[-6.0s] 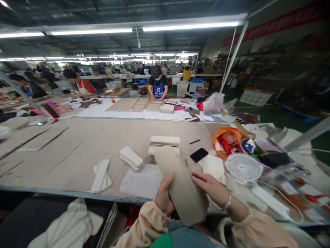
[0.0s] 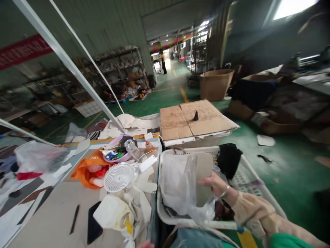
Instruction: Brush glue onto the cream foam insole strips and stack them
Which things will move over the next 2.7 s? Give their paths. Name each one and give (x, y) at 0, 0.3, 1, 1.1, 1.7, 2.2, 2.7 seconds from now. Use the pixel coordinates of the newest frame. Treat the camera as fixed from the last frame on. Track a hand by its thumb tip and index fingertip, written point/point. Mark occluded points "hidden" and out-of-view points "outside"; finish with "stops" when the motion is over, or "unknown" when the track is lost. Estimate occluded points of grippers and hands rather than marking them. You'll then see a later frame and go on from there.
stack of beige insole strips: (204, 178) (212, 194) outside outside outside outside outside
right hand: (198, 181)/(196, 175) (223, 187)/(209, 170) outside/(98, 236) outside outside outside outside

